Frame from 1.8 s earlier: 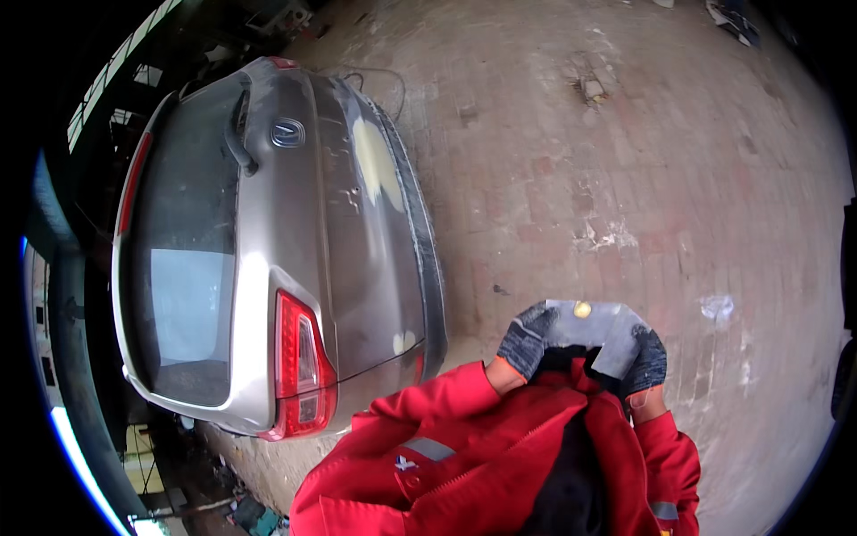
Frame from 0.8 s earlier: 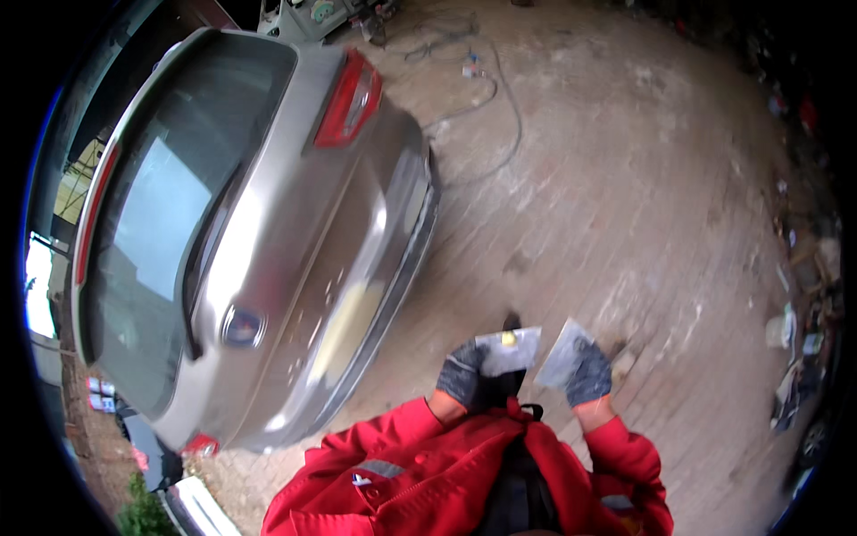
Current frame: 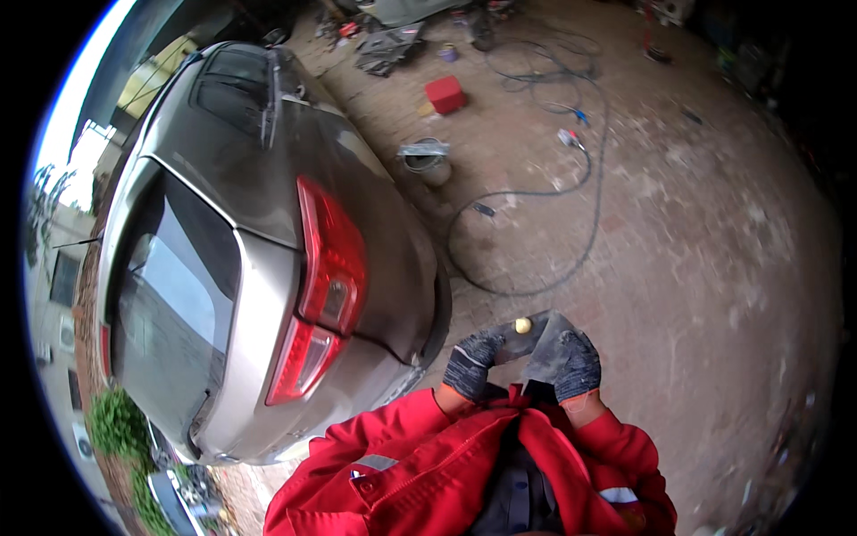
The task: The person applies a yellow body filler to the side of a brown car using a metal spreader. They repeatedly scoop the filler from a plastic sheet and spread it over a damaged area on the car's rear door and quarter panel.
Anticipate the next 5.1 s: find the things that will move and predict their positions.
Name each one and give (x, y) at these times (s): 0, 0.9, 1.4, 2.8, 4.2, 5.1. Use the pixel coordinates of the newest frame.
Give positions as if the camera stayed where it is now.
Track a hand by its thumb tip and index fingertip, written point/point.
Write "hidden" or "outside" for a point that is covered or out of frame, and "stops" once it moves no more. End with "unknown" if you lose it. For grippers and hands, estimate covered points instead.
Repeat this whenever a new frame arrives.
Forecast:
metal plate with yellow filler blob: (520, 338) (438, 104) (405, 85) (365, 85) (383, 98) (387, 107)
metal spreader blade: (552, 347) (477, 93) (424, 72) (369, 78) (388, 90) (392, 99)
left hand: (504, 346)/(512, 332) (436, 114)/(431, 109) (402, 86)/(401, 91) (323, 83)/(330, 92) (310, 119)/(295, 110) (335, 128)/(321, 121)
right hand: (560, 342)/(556, 332) (484, 87)/(475, 83) (431, 67)/(420, 69) (370, 76)/(361, 79) (390, 88)/(382, 90) (392, 97)/(384, 100)

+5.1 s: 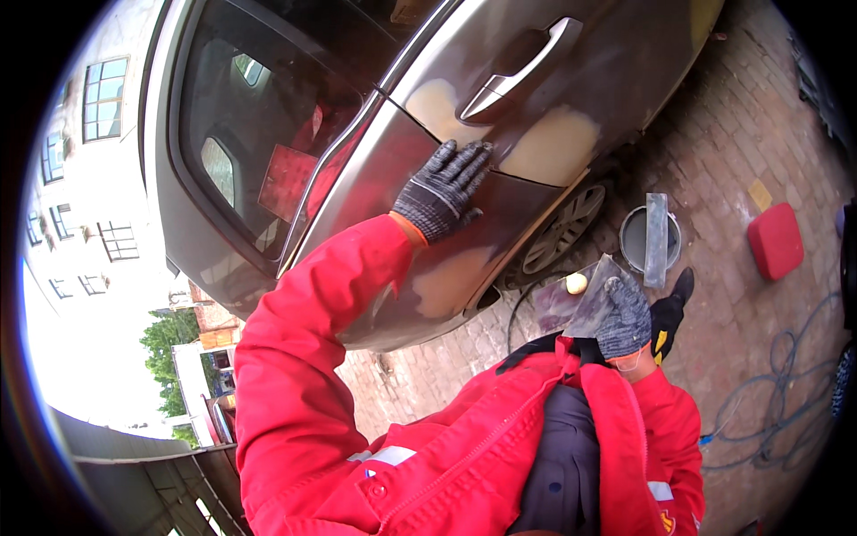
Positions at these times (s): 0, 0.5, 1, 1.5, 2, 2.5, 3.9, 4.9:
metal plate with yellow filler blob: (561, 299) (559, 297) (555, 299) (551, 301) (561, 304) (555, 304) (542, 303) (538, 298)
metal spreader blade: (597, 296) (594, 295) (590, 296) (586, 297) (595, 303) (589, 301) (570, 296) (575, 295)
left hand: (479, 211)/(488, 159) (430, 155)/(421, 97) (464, 153)/(461, 95) (455, 186)/(449, 131) (493, 195)/(502, 142) (445, 164)/(432, 105) (442, 166)/(437, 116) (532, 319)/(545, 297)
right hand: (607, 292)/(601, 273) (601, 295)/(597, 275) (603, 288)/(594, 270) (594, 294)/(591, 273) (604, 296)/(596, 282) (594, 300)/(591, 282) (572, 299)/(568, 281) (582, 288)/(578, 271)

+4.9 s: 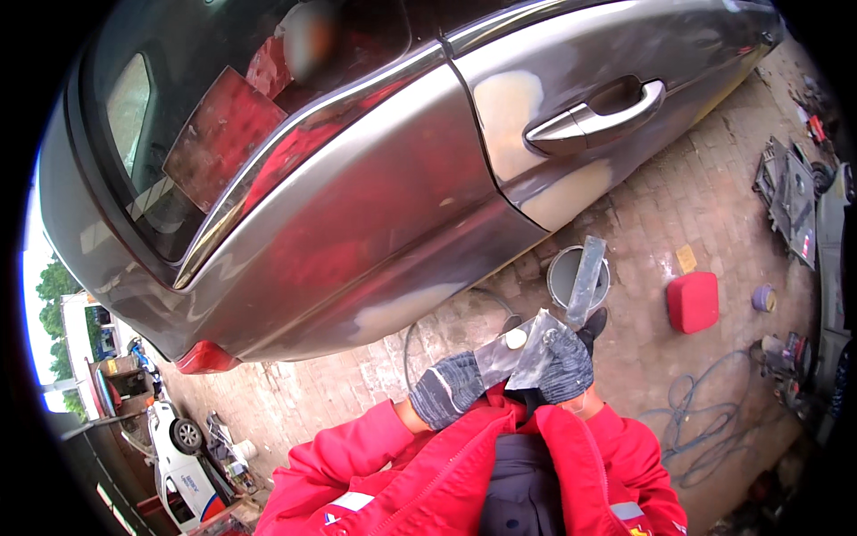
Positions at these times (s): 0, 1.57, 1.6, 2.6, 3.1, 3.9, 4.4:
metal plate with yellow filler blob: (505, 354) (609, 334) (612, 334) (644, 335) (616, 343) (600, 297) (579, 291)
metal spreader blade: (537, 350) (635, 325) (638, 325) (672, 326) (648, 339) (648, 297) (609, 298)
left hand: (498, 378)/(511, 353) (485, 226)/(478, 167) (489, 230)/(481, 172) (546, 268)/(533, 217) (530, 273)/(528, 222) (582, 330)/(587, 307) (573, 340)/(577, 315)
right hand: (546, 344)/(543, 325) (647, 312)/(629, 293) (648, 311)/(631, 292) (684, 310)/(669, 295) (656, 331)/(648, 311) (659, 296)/(658, 276) (612, 337)/(597, 321)

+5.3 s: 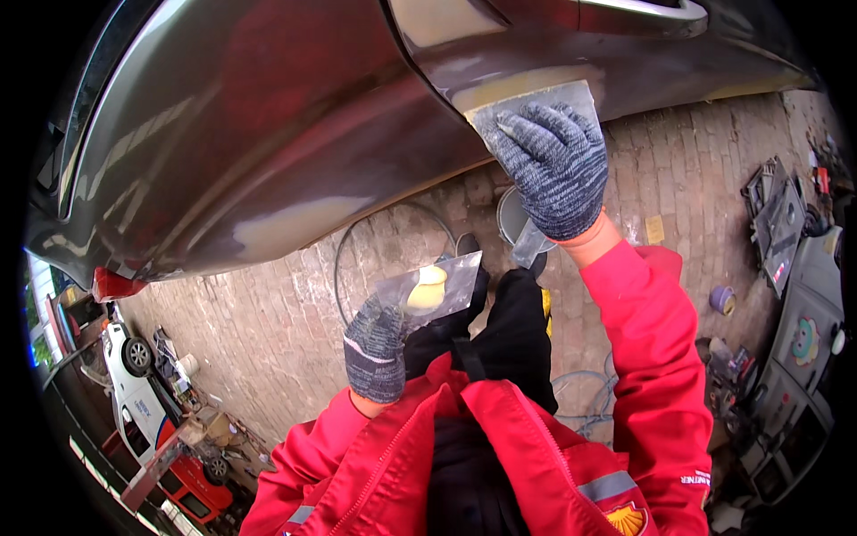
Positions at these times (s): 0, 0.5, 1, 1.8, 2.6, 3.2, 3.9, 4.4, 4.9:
metal plate with yellow filler blob: (428, 291) (432, 298) (449, 298) (449, 295) (446, 291) (452, 294) (455, 296) (463, 294) (463, 292)
metal spreader blade: (536, 118) (530, 95) (523, 93) (527, 96) (527, 119) (558, 70) (565, 110) (552, 60) (545, 69)
left hand: (394, 308)/(403, 289) (406, 306)/(414, 289) (430, 317)/(434, 290) (429, 310)/(436, 288) (432, 311)/(435, 285) (431, 304)/(438, 286) (444, 318)/(444, 289) (451, 318)/(448, 288) (454, 318)/(453, 285)
right hand: (517, 164)/(493, 134) (510, 144)/(483, 116) (511, 149)/(482, 117) (514, 151)/(486, 121) (508, 168)/(486, 149) (538, 117)/(514, 91) (552, 151)/(531, 124) (541, 98)/(518, 79) (523, 112)/(498, 81)

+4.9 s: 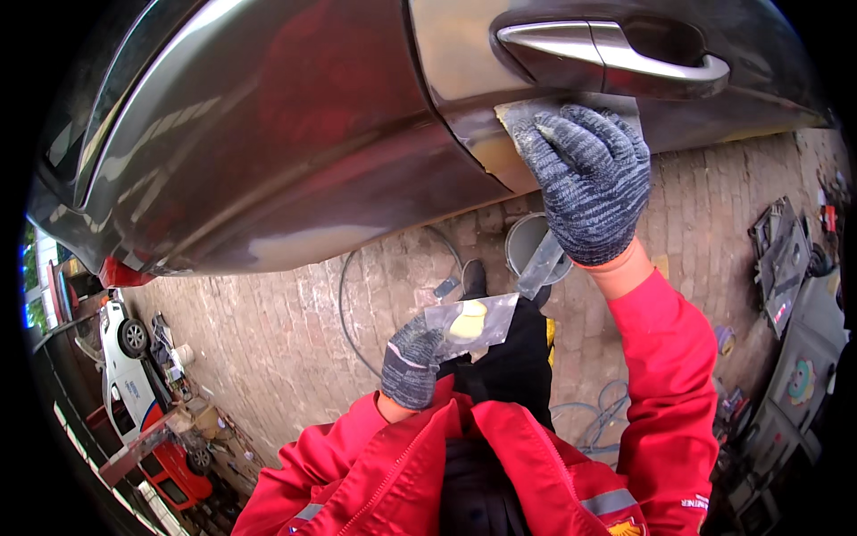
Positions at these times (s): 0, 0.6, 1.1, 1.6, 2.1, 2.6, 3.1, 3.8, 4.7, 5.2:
metal spreader blade: (569, 123) (553, 135) (550, 136) (559, 127) (571, 148) (568, 166) (576, 254) (594, 229) (606, 183) (569, 145)
left hand: (458, 347)/(459, 316) (453, 338)/(458, 315) (454, 344)/(454, 314) (443, 335)/(450, 318) (455, 347)/(454, 313) (456, 351)/(449, 318) (441, 326)/(455, 306) (455, 342)/(472, 316) (458, 344)/(461, 312) (442, 337)/(451, 315)
right hand: (544, 163)/(523, 133) (530, 184)/(507, 154) (509, 169)/(494, 153) (528, 162)/(510, 138) (546, 193)/(524, 157) (543, 206)/(520, 173) (584, 278)/(585, 255) (587, 254)/(585, 230) (587, 220)/(575, 195) (538, 189)/(517, 163)

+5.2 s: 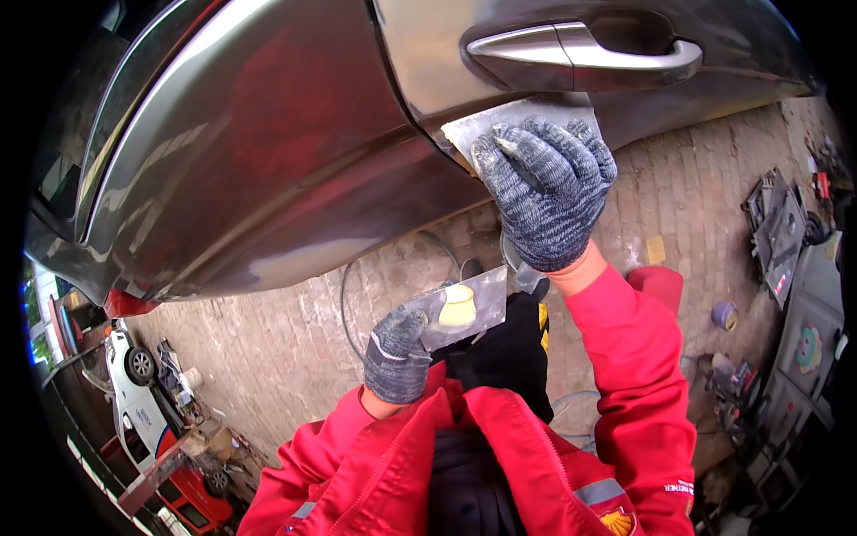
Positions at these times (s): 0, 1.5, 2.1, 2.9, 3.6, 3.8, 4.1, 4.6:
metal plate with yellow filler blob: (457, 308) (450, 317) (453, 317) (490, 247) (452, 285) (456, 283) (458, 284) (464, 293)
metal spreader blade: (522, 130) (574, 135) (570, 143) (526, 256) (584, 108) (580, 127) (574, 150) (564, 193)
left hand: (432, 325)/(438, 303) (420, 322)/(433, 314) (422, 323)/(438, 314) (461, 273)/(477, 246) (426, 302)/(431, 283) (432, 296)/(430, 280) (436, 292)/(437, 282) (439, 295)/(447, 288)
right hand: (500, 174)/(474, 152) (552, 170)/(531, 150) (554, 186)/(534, 164) (510, 296)/(499, 274) (555, 154)/(536, 127) (557, 171)/(538, 144) (549, 185)/(535, 164) (554, 215)/(554, 198)

